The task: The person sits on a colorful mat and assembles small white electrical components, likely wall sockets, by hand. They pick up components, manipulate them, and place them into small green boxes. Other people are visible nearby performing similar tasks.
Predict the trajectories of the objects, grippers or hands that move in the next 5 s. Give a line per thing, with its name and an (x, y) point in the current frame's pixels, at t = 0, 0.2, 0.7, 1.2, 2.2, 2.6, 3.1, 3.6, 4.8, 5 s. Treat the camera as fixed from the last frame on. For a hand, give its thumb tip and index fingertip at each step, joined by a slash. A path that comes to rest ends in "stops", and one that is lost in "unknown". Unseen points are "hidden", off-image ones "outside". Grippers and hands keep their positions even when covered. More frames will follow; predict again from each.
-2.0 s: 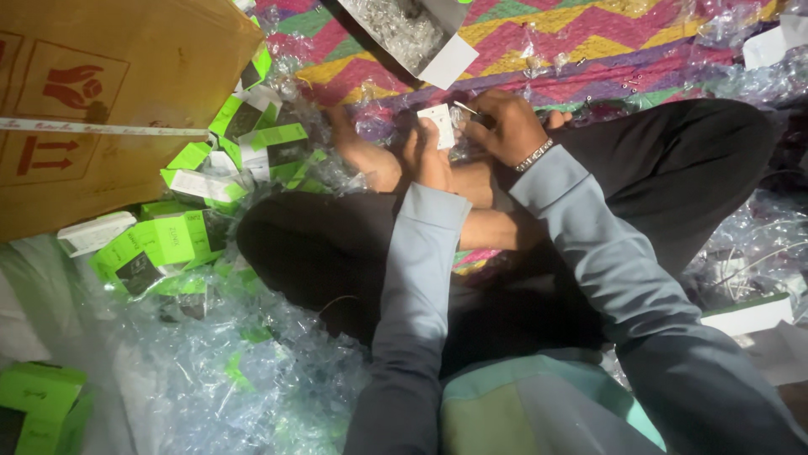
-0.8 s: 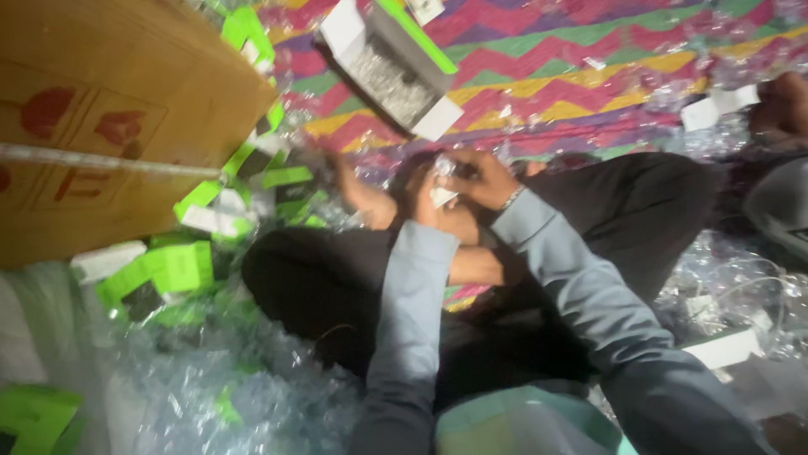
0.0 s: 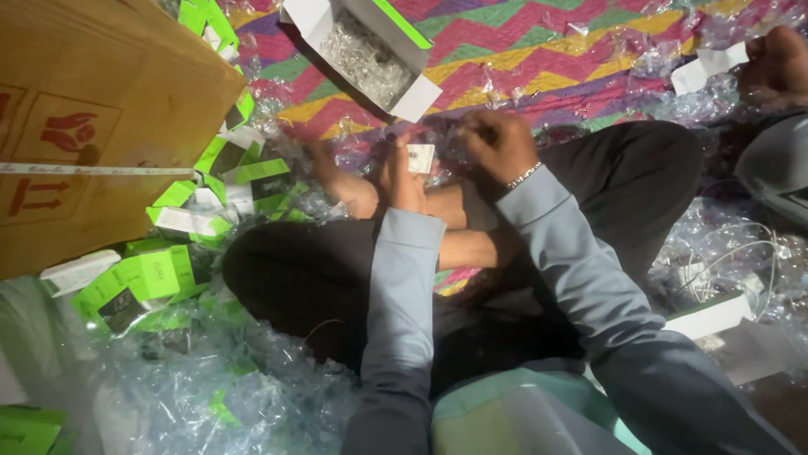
white square wall socket: (419, 158) (424, 164) (482, 153) hidden hidden hidden hidden hidden hidden hidden
open green and white box of small parts: (366, 53) (366, 53) (366, 53) (366, 53) (366, 53) (366, 53) (366, 53) (361, 50) (588, 26) (590, 34)
thin metal tool: hidden hidden hidden (627, 149) (611, 211) (605, 231) hidden hidden hidden hidden
bunch of clear plastic wrappers: hidden hidden hidden (374, 153) (374, 153) (319, 129) (241, 130) (277, 133) (286, 104) (264, 104)
left hand: (399, 148)/(407, 136) (389, 148)/(419, 143) (412, 155)/(437, 155) (395, 153)/(409, 152) (402, 184)/(406, 174) (350, 170)/(359, 152) (227, 157)/(220, 149) (272, 166)/(255, 156) (376, 159)/(380, 118) (311, 158)/(321, 123)
right hand: (456, 140)/(461, 120) (427, 181)/(424, 145) (487, 122)/(494, 122) (622, 137)/(624, 133) (658, 250)/(663, 249) (599, 218)/(603, 225) (606, 208)/(608, 206) (405, 120)/(399, 96) (544, 75)/(540, 27) (530, 95)/(523, 53)

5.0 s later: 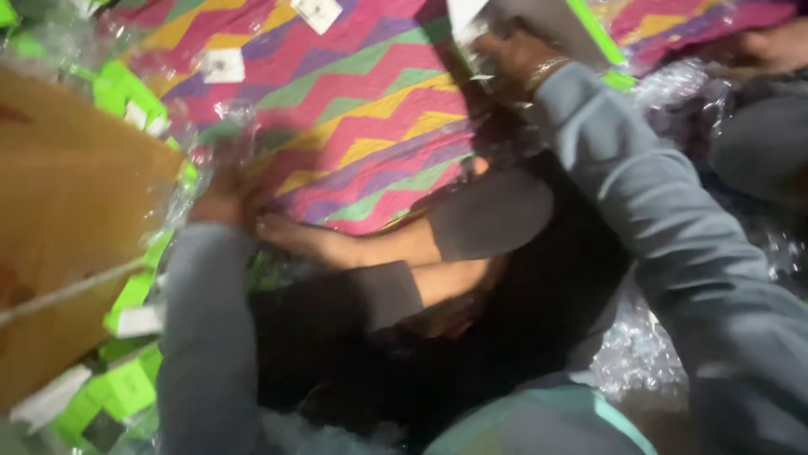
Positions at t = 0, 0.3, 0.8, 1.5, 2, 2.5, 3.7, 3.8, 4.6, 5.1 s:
open green and white box of small parts: (537, 32) (512, 46) (510, 42) (523, 42) (522, 51) stops
thin metal tool: hidden hidden hidden hidden (509, 33) (503, 26) (400, 145) (401, 143) (390, 146) (384, 148)
small clear screw packet: hidden hidden hidden hidden hidden hidden (391, 154) (385, 153) (388, 172) (368, 162)
left hand: (275, 202)/(276, 164) (242, 202)/(244, 190) (273, 188)/(270, 148) (305, 184)/(297, 168) (313, 179)/(296, 120) (259, 174)/(250, 172) (391, 163)/(394, 157) (386, 162)/(387, 156) (386, 169)/(387, 164) (367, 163)/(368, 158)
right hand: (489, 91)/(473, 49) (478, 84)/(466, 65) (493, 69)/(488, 62) (511, 48)/(513, 39) (510, 51)/(519, 42) (502, 43)/(510, 36) (399, 165)/(401, 165) (400, 158)/(398, 158) (394, 176)/(393, 173) (389, 159)/(383, 153)

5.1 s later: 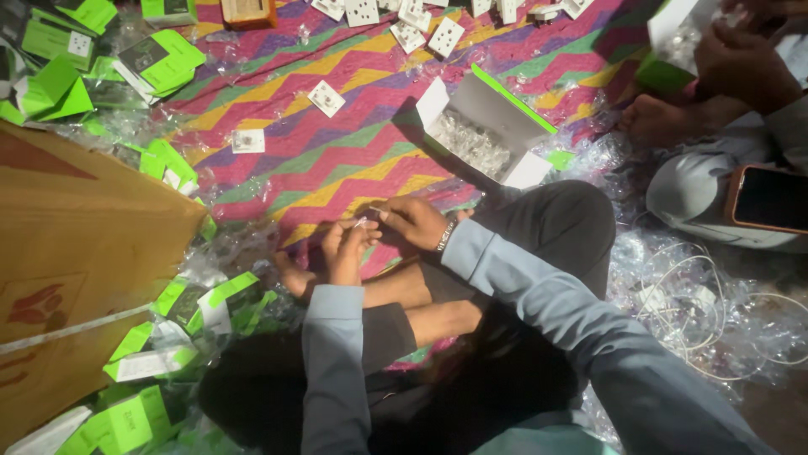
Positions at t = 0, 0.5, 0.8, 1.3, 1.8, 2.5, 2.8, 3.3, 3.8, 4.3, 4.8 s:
thin metal tool: (377, 210) (375, 223) (377, 224) hidden hidden hidden hidden hidden (394, 202) (386, 207) (386, 208)
small clear screw packet: (364, 224) (365, 224) (370, 224) (372, 223) (370, 227) (376, 226) (365, 229) (360, 220) (355, 212) stops
left hand: (362, 224)/(363, 221) (359, 220)/(364, 217) (366, 222)/(364, 217) (377, 228)/(378, 222) (379, 226)/(366, 219) (373, 226)/(373, 221) (371, 230)/(364, 227) (299, 219)/(307, 210) (355, 206)/(351, 196) (345, 210)/(343, 207) (351, 210)/(349, 202)
right hand: (382, 219)/(377, 215) (381, 229)/(373, 219) (382, 230)/(379, 226) (383, 225)/(373, 216) (376, 230)/(372, 227) (374, 225)/(381, 228) (374, 232)/(378, 224) (382, 237)/(378, 234) (386, 210)/(394, 213) (381, 217)/(390, 216) (381, 219)/(391, 216)

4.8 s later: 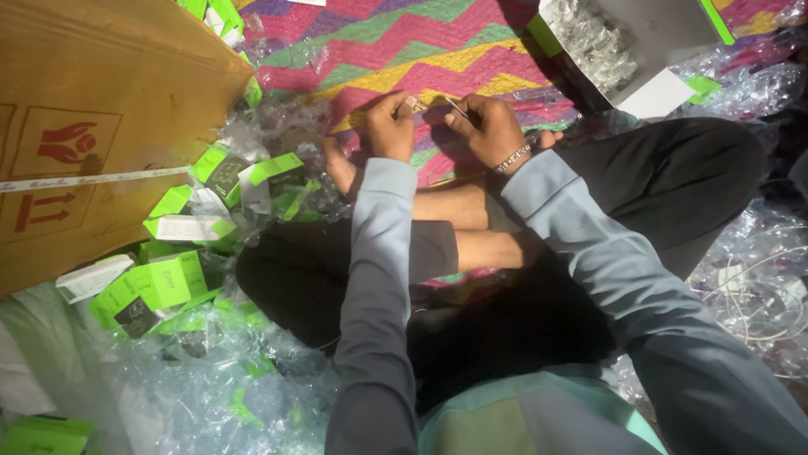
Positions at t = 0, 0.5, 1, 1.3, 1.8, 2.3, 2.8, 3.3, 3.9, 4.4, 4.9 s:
thin metal tool: (456, 107) hidden hidden hidden (604, 19) outside (470, 120) (466, 102) (450, 129) (441, 120) hidden
small clear screw packet: (413, 104) (436, 184) hidden hidden hidden hidden hidden hidden hidden hidden hidden
small clear screw packet: hidden hidden hidden hidden hidden hidden (460, 134) (438, 114) (444, 129) (439, 133) (445, 116)
left hand: (411, 102)/(410, 92) (419, 134)/(423, 123) (425, 151)/(418, 150) (428, 127)/(420, 127) (443, 125)/(439, 120) (444, 125)/(438, 119) (460, 131)/(461, 121) (436, 118)/(437, 112) (444, 135)/(448, 132) (444, 125)/(445, 127) (446, 123)/(446, 132)
right hand: (448, 119)/(459, 118) (445, 176)/(439, 168) (586, 39)/(594, 20) (619, 28)/(631, 22) (584, 41)/(606, 33) (603, 13)/(614, 12) (465, 132)/(468, 136) (465, 115)/(462, 98) (455, 139)/(450, 123) (439, 134)/(440, 129) (446, 108)/(454, 110)

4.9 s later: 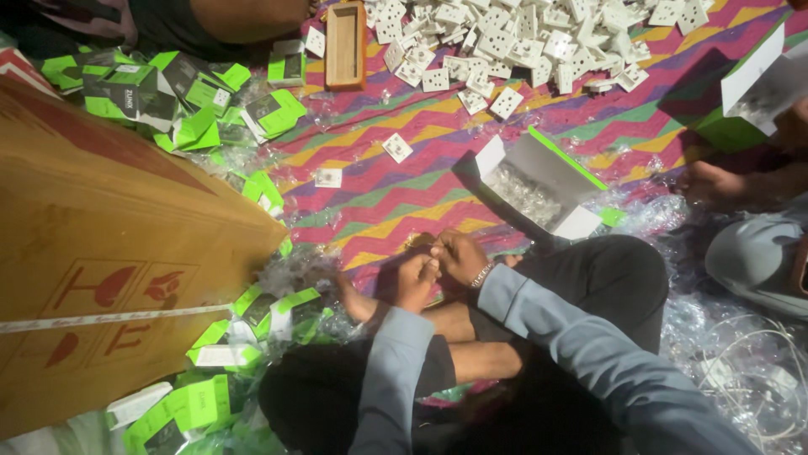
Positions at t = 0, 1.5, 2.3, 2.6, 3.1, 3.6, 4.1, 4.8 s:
left hand: (435, 262)/(436, 269) (403, 239)/(405, 236) (395, 243)/(393, 247) (421, 287)/(417, 286) (447, 291)/(443, 278) (432, 274)/(429, 271) (431, 264)/(430, 253) (424, 260)/(425, 257)
right hand: (433, 251)/(440, 251) (440, 279)/(444, 276) (449, 235)/(457, 238) (441, 268)/(436, 254) (499, 189)/(500, 185) (511, 180)/(517, 174) (441, 261)/(444, 260) (449, 259)/(439, 248)

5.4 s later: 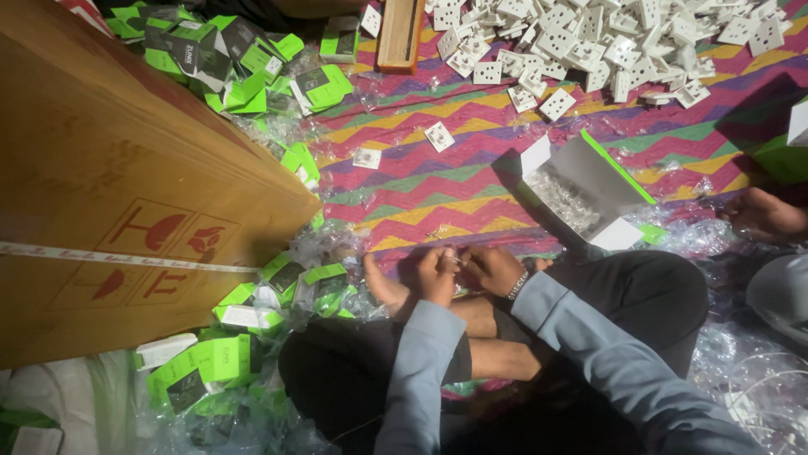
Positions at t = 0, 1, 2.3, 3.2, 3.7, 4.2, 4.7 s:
small clear screw packet: (454, 259) (458, 260) (446, 243) (431, 247) (430, 240) (471, 282) hidden
left hand: (451, 251)/(454, 251) (460, 256)/(464, 257) (447, 253)/(443, 249) (426, 243)/(427, 234) (428, 239)/(425, 228) (460, 283)/(456, 284) (463, 271)/(457, 273)
right hand: (468, 264)/(465, 259) (458, 256)/(462, 260) (468, 232)/(472, 228) (459, 256)/(470, 255) (461, 252)/(467, 248) (485, 260)/(479, 246) (552, 196)/(552, 193)

